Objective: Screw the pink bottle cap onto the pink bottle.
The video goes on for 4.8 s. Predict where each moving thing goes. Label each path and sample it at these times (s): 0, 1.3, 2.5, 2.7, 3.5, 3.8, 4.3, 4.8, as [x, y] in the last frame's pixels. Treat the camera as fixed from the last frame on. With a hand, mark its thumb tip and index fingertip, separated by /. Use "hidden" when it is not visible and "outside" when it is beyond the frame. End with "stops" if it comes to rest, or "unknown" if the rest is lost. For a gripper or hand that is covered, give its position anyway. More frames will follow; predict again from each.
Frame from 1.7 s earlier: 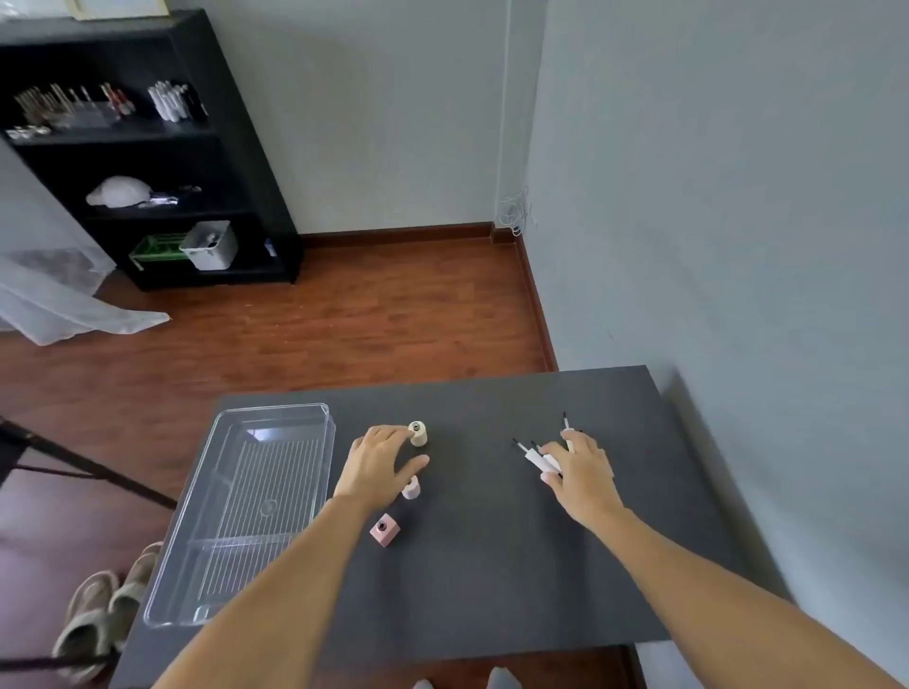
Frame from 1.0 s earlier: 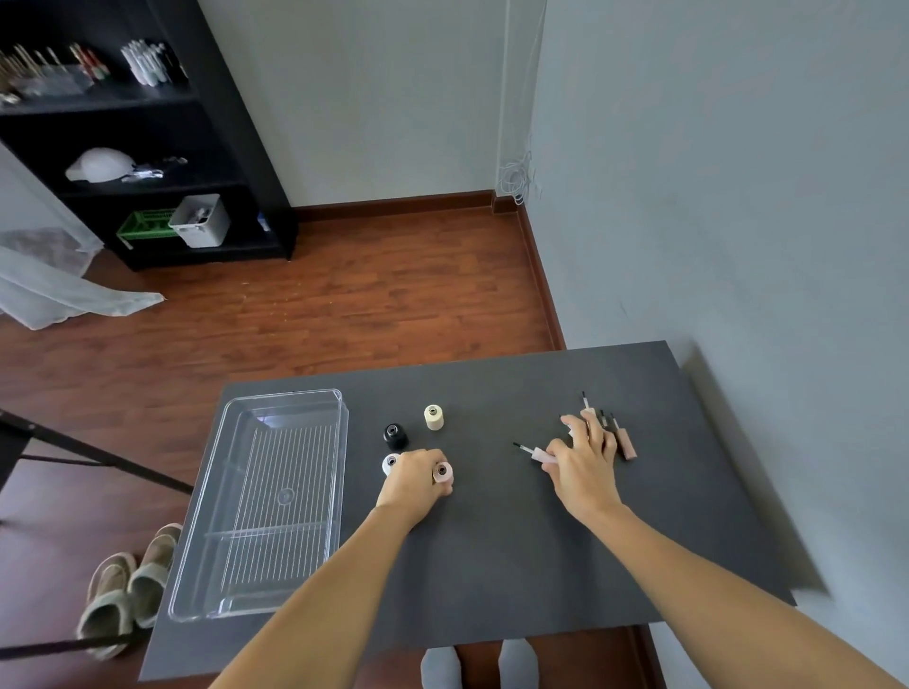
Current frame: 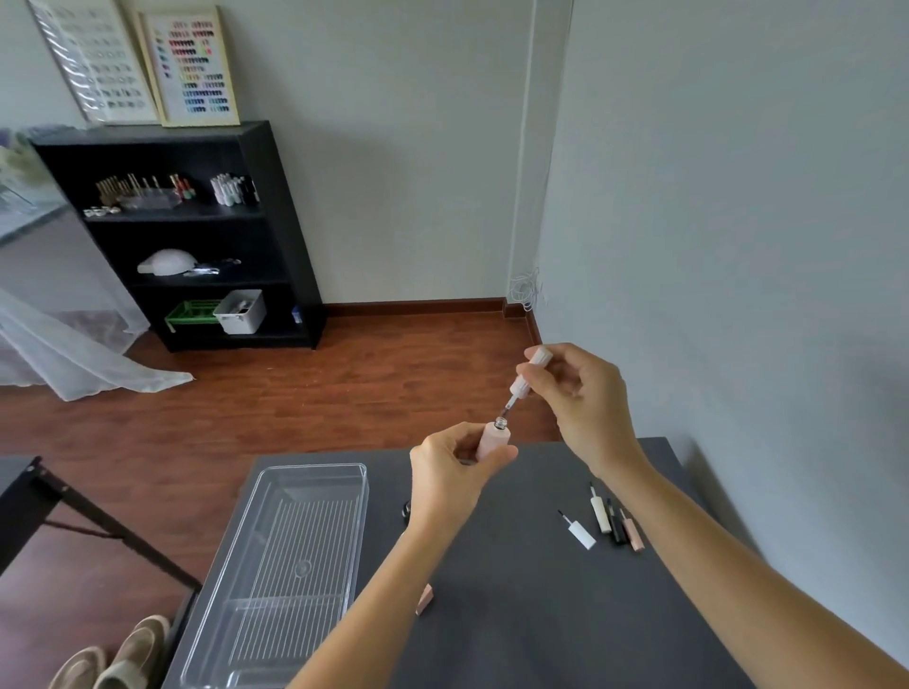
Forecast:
pale pink round nail polish bottle: [491, 442] [513, 436] [513, 441] [514, 439] [510, 438] [509, 438] [529, 472] [556, 513]
pale pink brush cap: [530, 372] [522, 396] [523, 399] [526, 395] [525, 399] [522, 398] [546, 440] [567, 495]
white brush cap: [581, 534] [581, 534] [581, 534] [581, 534] [581, 534] [581, 534] [581, 534] [478, 664]
left hand: [515, 448]/[506, 434] [536, 439]/[525, 426] [536, 446]/[525, 435] [535, 444]/[525, 434] [531, 444]/[521, 432] [528, 444]/[520, 444] [503, 521]/[486, 479] [477, 678]/[494, 629]
right hand: [525, 368]/[525, 359] [503, 391]/[523, 379] [503, 403]/[520, 388] [493, 400]/[522, 379] [510, 398]/[500, 383] [505, 396]/[508, 388] [535, 437]/[537, 436] [567, 504]/[560, 501]

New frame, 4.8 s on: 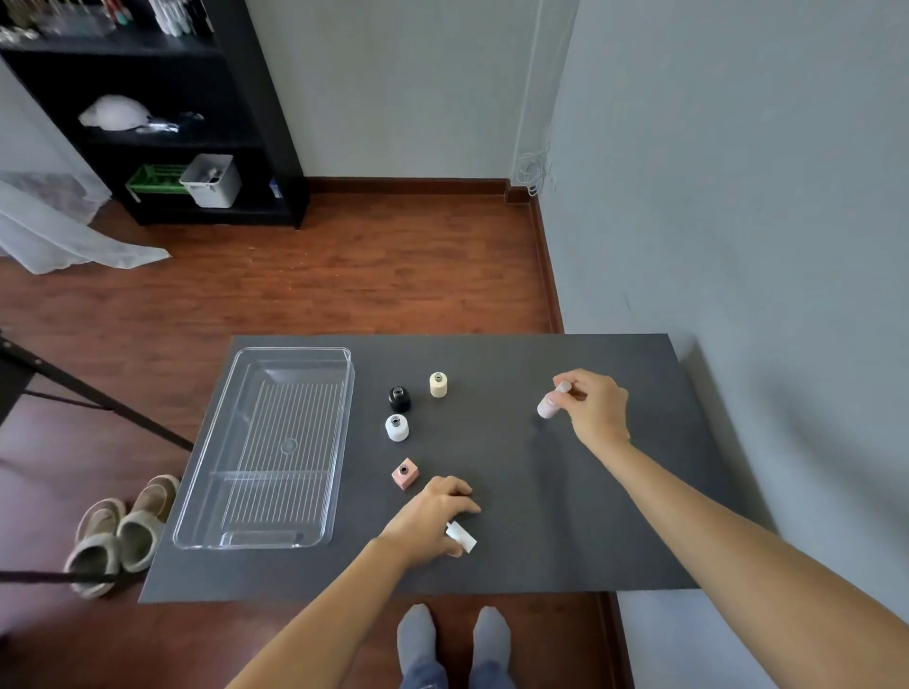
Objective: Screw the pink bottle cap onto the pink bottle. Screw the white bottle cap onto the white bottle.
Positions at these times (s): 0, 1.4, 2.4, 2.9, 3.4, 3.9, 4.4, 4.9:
white nail polish bottle: [398, 428] [398, 428] [428, 377] [468, 320] [471, 322] [487, 321] [498, 319] [499, 312]
white brush cap: [460, 536] [485, 418] [470, 282] hidden hidden hidden hidden hidden
left hand: [458, 546]/[477, 506] [488, 442]/[472, 409] [448, 388]/[440, 375] [495, 330]/[482, 310] [501, 334]/[488, 312] [517, 328]/[498, 312] [527, 327]/[506, 317] [527, 318]/[507, 317]
right hand: [560, 398]/[554, 395] [493, 412]/[486, 424] [522, 335]/[511, 335] [524, 257]/[511, 253] [519, 256]/[503, 255] [477, 270]/[512, 282] [474, 270]/[529, 287] [485, 270]/[518, 267]

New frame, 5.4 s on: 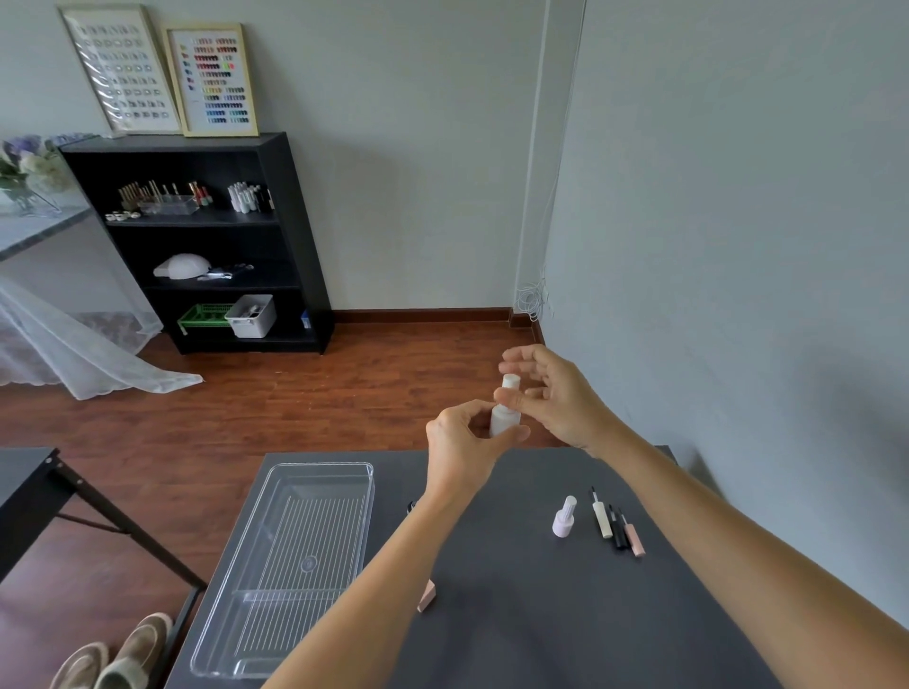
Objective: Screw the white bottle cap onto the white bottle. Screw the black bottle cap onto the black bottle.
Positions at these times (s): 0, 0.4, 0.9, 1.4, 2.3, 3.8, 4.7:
white nail polish bottle: [504, 420] [504, 421] [505, 427] [488, 461] [509, 517] stops
white brush cap: [510, 386] [510, 385] [510, 394] [498, 432] [514, 503] stops
black nail polish bottle: hidden hidden hidden hidden [416, 508] [488, 507] [524, 421]
black brush cap: [618, 533] [618, 533] [618, 533] [618, 533] [618, 533] [614, 536] [579, 368]
left hand: [528, 426]/[511, 427] [528, 426]/[511, 429] [529, 434]/[512, 426] [504, 482]/[488, 447] [426, 524]/[421, 508] [496, 525]/[484, 512] [542, 433]/[529, 421]
right hand: [494, 397]/[501, 367] [489, 394]/[504, 373] [497, 402]/[494, 382] [488, 436]/[490, 430] [527, 508]/[510, 499] [614, 538]/[626, 540] [571, 369]/[568, 366]

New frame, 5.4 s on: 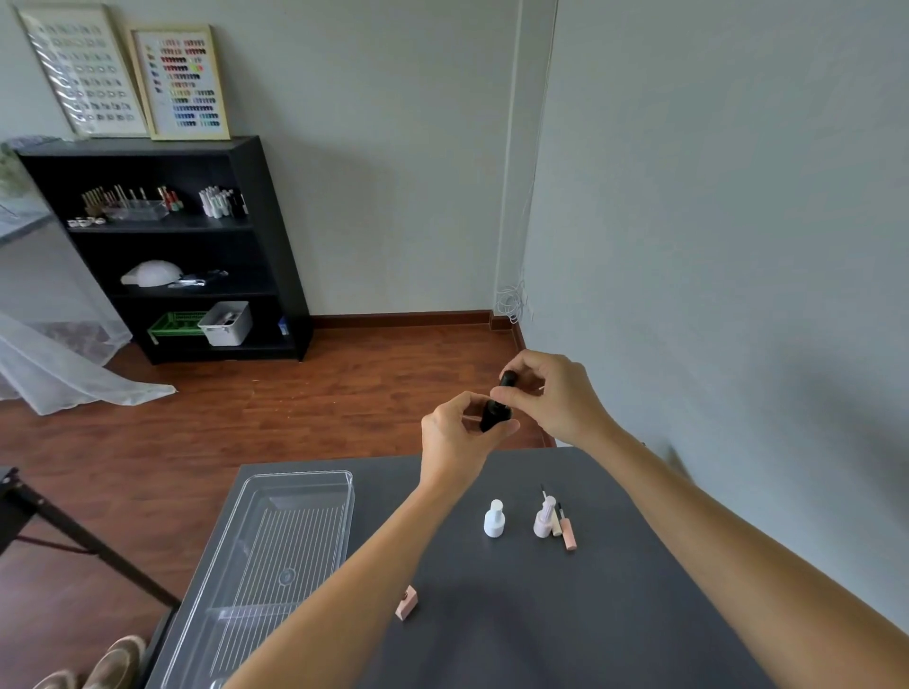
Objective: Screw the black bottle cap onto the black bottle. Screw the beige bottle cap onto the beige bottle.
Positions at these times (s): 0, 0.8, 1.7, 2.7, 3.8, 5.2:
black nail polish bottle: [494, 415] [493, 414] [494, 421] [488, 490] [509, 576] [509, 576]
black brush cap: [507, 382] [503, 383] [503, 393] [502, 464] [513, 561] [513, 561]
beige nail polish bottle: hidden hidden hidden hidden [437, 499] [450, 439]
beige brush cap: [555, 524] [555, 524] [555, 524] [555, 524] [555, 524] [547, 396]
left hand: [518, 421]/[503, 412] [518, 422]/[504, 413] [517, 430]/[503, 420] [507, 515]/[491, 480] [448, 511]/[440, 502] [467, 442]/[461, 434]
right hand: [492, 392]/[504, 387] [500, 389]/[485, 369] [503, 397]/[490, 374] [495, 467]/[496, 457] [580, 527]/[579, 527] [527, 400]/[533, 407]

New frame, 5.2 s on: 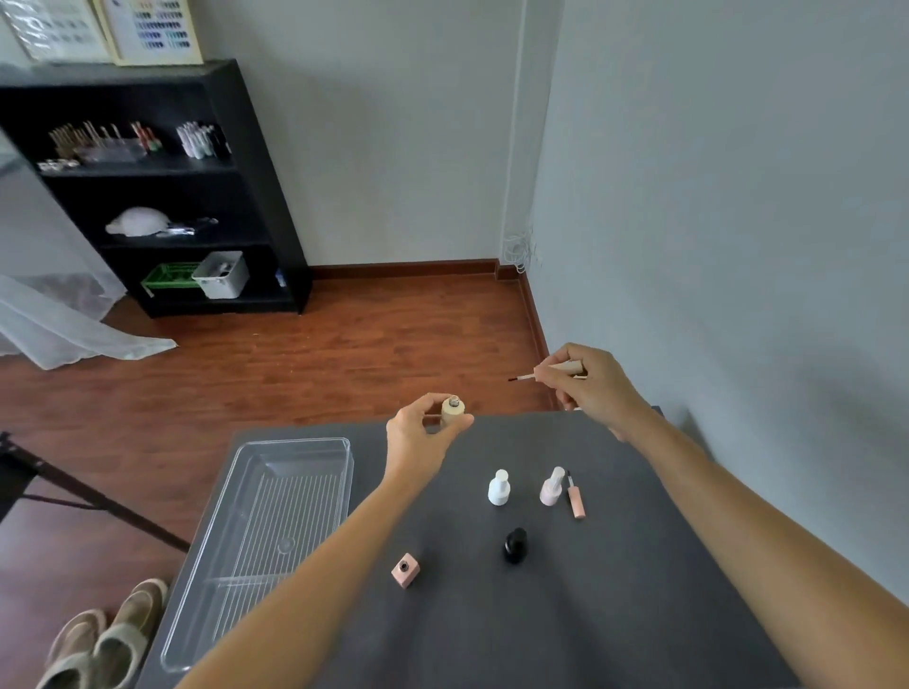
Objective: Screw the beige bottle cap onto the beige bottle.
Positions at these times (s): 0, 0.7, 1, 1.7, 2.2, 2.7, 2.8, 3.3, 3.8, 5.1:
beige nail polish bottle: [452, 413] [455, 388] [456, 385] [466, 389] [472, 386] [478, 383] [477, 381] [478, 386] [474, 422] [532, 522]
beige brush cap: [562, 369] [494, 317] [479, 334] [478, 354] [482, 343] [491, 339] [488, 337] [492, 341] [483, 386] [537, 507]
small square pink bottle: [406, 570] [406, 570] [406, 570] [406, 570] [406, 570] [406, 570] [406, 570] [406, 570] [406, 570] [425, 529]
left hand: [470, 415]/[464, 407] [491, 390]/[472, 378] [491, 386]/[472, 372] [500, 391]/[481, 379] [505, 387]/[487, 380] [511, 389]/[493, 377] [509, 387]/[491, 374] [510, 391]/[492, 381] [500, 433]/[487, 420] [435, 539]/[433, 537]
right hand: [538, 370]/[544, 377] [478, 320]/[481, 329] [461, 344]/[469, 344] [446, 343]/[486, 339] [458, 343]/[493, 333] [454, 348]/[495, 338] [456, 343]/[474, 326] [463, 345]/[468, 325] [474, 383]/[472, 376] [574, 522]/[588, 507]

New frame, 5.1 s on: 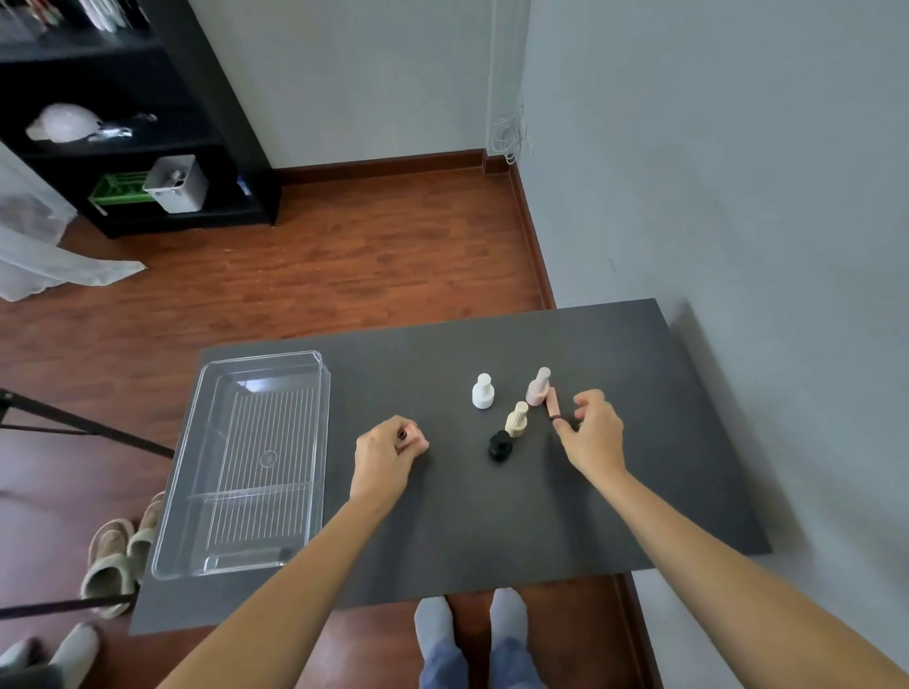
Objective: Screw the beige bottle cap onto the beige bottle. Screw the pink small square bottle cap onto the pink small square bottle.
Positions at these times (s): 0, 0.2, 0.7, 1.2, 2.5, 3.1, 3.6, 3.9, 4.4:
small square pink bottle: [406, 438] [417, 422] [434, 385] [451, 312] [447, 308] [456, 305] [460, 305] [467, 302] [483, 313]
salmon pink square brush cap: [552, 403] [552, 400] [594, 369] [532, 218] [474, 254] [481, 247] [482, 246] [482, 249] [492, 264]
left hand: [417, 447]/[414, 445] [424, 434]/[418, 435] [453, 394]/[437, 387] [484, 307]/[474, 306] [493, 297]/[478, 300] [497, 296]/[484, 299] [500, 295]/[487, 298] [504, 296]/[491, 294] [512, 307]/[499, 310]
right hand: [560, 422]/[575, 406] [543, 410]/[563, 403] [583, 362]/[596, 375] [542, 200]/[530, 198] [446, 251]/[491, 253] [449, 249]/[481, 234] [452, 251]/[483, 229] [479, 250]/[478, 234] [492, 258]/[489, 247]

